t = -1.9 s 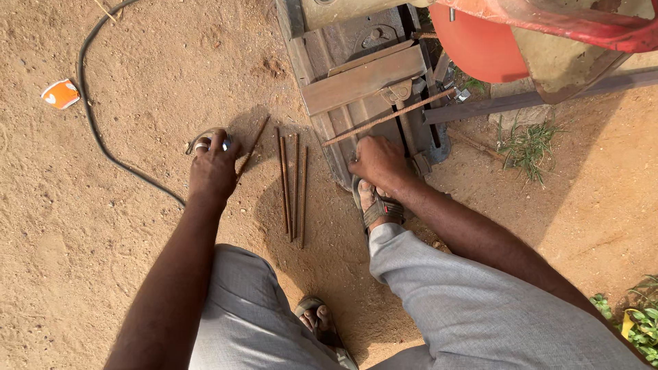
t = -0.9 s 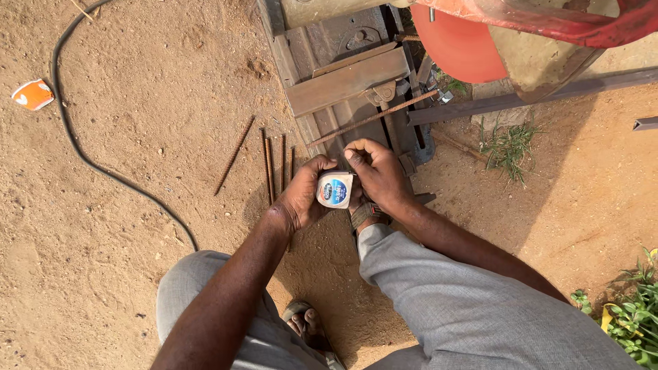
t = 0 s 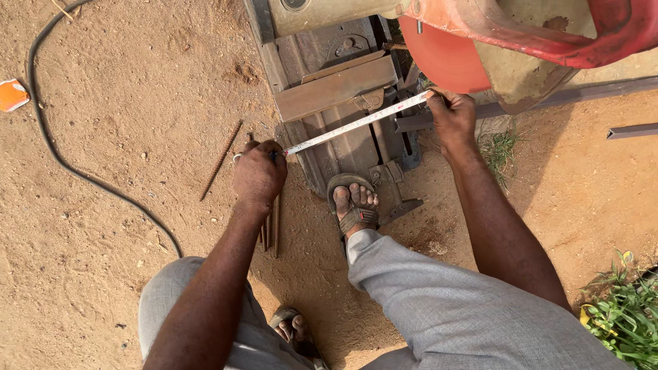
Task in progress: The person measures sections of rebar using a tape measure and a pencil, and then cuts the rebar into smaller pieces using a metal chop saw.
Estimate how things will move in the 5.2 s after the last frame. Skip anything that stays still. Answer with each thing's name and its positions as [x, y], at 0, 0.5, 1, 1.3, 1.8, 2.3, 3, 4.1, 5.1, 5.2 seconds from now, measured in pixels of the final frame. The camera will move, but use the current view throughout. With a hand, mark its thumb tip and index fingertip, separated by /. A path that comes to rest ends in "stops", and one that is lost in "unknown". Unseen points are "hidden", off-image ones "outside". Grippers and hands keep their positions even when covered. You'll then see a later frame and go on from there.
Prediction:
blue tape measure: [275, 156] [281, 152] [283, 152] [283, 149] [283, 150] [283, 150] hidden [165, 217] stops
white chalk pencil: hidden hidden hidden [391, 135] [330, 142] [333, 143] [336, 164] stops
metal chop saw with red handle: [473, 36] [473, 36] [473, 36] [473, 36] [473, 36] [473, 36] [473, 36] [481, 16] [493, 114] [482, 114]
rusty rebar rod: [366, 126] [366, 126] [366, 126] [366, 126] [366, 126] [366, 126] [346, 133] [364, 60] hidden hidden
left hand: [280, 155]/[279, 155] [283, 152]/[281, 150] [291, 153]/[289, 150] [287, 150]/[286, 149] [286, 151]/[286, 150] [288, 151]/[286, 147] [228, 159]/[213, 142] [330, 94]/[330, 92] [341, 103]/[354, 76] [342, 102]/[355, 75]
right hand: [429, 98]/[430, 90] [428, 102]/[427, 94] [426, 104]/[425, 97] [395, 135]/[392, 118] [329, 146]/[327, 138] [329, 147]/[331, 142] [350, 142]/[343, 124] [610, 77]/[615, 63] [548, 118]/[545, 157] [538, 123]/[528, 138]

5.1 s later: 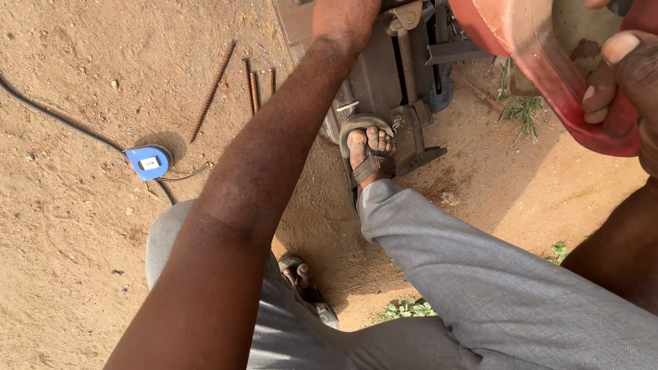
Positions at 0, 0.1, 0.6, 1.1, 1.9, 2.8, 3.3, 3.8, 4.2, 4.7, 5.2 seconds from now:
metal chop saw with red handle: [545, 51] [532, 51] [524, 7] outside outside stops
rusty rebar rod: hidden hidden hidden hidden outside [331, 81] [349, 93] [350, 98] [351, 102] [352, 105] [336, 66]
pair of rusty rebar pieces: hidden hidden hidden hidden hidden hidden [383, 96] [372, 85] [373, 74] [372, 78] [397, 53]
left hand: [351, 34]/outside [352, 32]/outside [360, 32]/outside [364, 16]/outside [336, 22]/[333, 2] [335, 97]/[340, 87] [354, 110]/[356, 99] [355, 120]/[355, 104] [353, 123]/[353, 108] [352, 127]/[354, 112] [345, 89]/[340, 81]
right hand: [623, 58]/[604, 108] [612, 65]/[590, 84] [589, 81]/outside [581, 90]/outside outside outside [372, 109]/[373, 101] [364, 76]/[364, 69] [361, 81]/[361, 75] [362, 84]/[357, 72] [398, 51]/[386, 38]

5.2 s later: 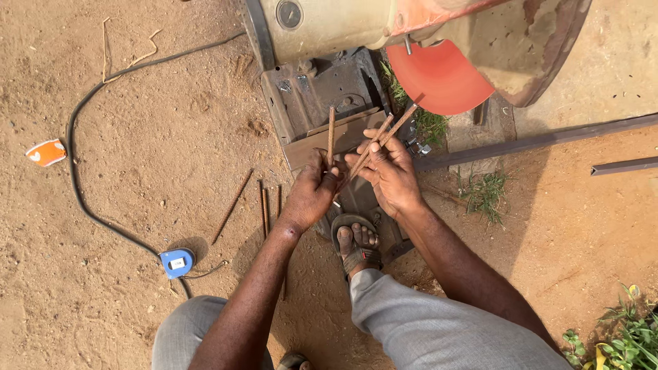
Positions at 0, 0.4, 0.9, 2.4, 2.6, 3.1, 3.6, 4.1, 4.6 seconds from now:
white chalk pencil: [336, 203] [336, 203] [336, 203] [336, 203] [336, 203] [336, 203] [336, 203] [345, 176] hidden
rusty rebar rod: [330, 154] [318, 112] [305, 110] [291, 218] [254, 231] [174, 207] [136, 204] [151, 217] [174, 232]
pair of rusty rebar pieces: [374, 146] [384, 142] [387, 121] [364, 102] [377, 67] [191, 212] [144, 199] [161, 215] [183, 224]
rusty rebar rod: [232, 206] [232, 206] [232, 206] [232, 206] [232, 206] [232, 206] [281, 158] [342, 161] [224, 246]
left hand: [337, 170]/[334, 165] [321, 128]/[318, 124] [315, 112]/[295, 131] [297, 233]/[300, 234] [255, 251]/[265, 257] [197, 212]/[204, 218] [149, 199]/[166, 208] [163, 212]/[173, 235] [197, 225]/[210, 227]
right hand: [374, 145]/[367, 137] [404, 113]/[391, 121] [416, 93]/[404, 105] [399, 76]/[391, 81] [421, 44]/[404, 49] [255, 180]/[255, 179] [268, 167]/[270, 165] [337, 169]/[339, 166] [202, 218]/[197, 198]

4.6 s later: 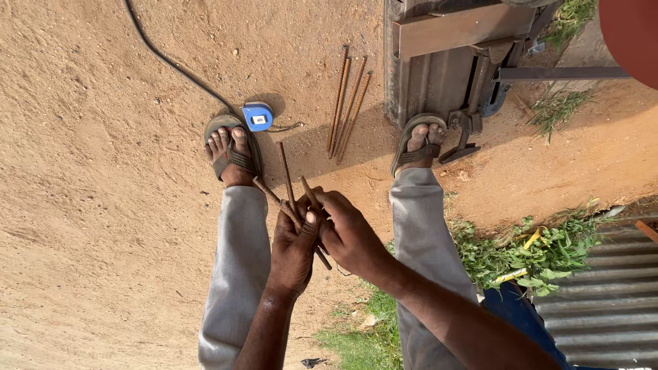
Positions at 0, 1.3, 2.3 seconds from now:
blue tape measure: [257, 117] [262, 95] [289, 178]
pair of rusty rebar pieces: [292, 200] [245, 81] [258, 165]
rusty rebar rod: [317, 203] [261, 96] [261, 182]
bunch of rusty rebar pieces: [347, 106] [348, 91] [354, 86]
left hand: [312, 213]/[314, 201] [272, 103]/[244, 96] [298, 177]/[270, 167]
right hand: [321, 214]/[311, 188] [338, 93]/[357, 89] [345, 96]/[362, 81]

